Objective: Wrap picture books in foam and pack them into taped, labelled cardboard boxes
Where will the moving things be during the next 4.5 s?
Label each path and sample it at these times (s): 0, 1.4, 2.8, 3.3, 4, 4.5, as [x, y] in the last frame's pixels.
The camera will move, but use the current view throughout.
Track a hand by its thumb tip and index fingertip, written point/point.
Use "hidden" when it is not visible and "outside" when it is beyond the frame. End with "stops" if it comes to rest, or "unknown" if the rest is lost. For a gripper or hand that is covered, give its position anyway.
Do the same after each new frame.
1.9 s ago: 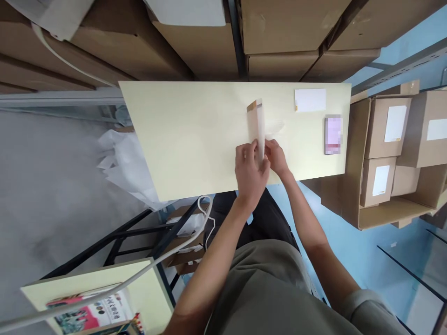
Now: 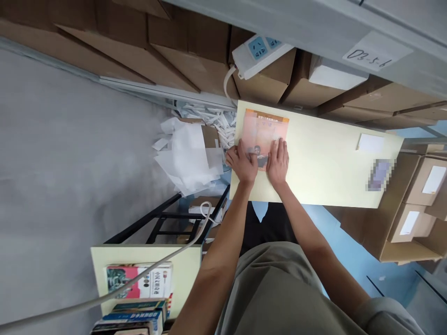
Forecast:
foam-wrapped orange picture book: [264, 138] [264, 133] [275, 150] [275, 150] [275, 150] hidden
left hand: [251, 154]/[241, 141] [260, 153]/[250, 140] outside outside outside outside
right hand: [270, 153]/[274, 141] [271, 152]/[273, 137] outside outside outside [380, 303]/[368, 253]

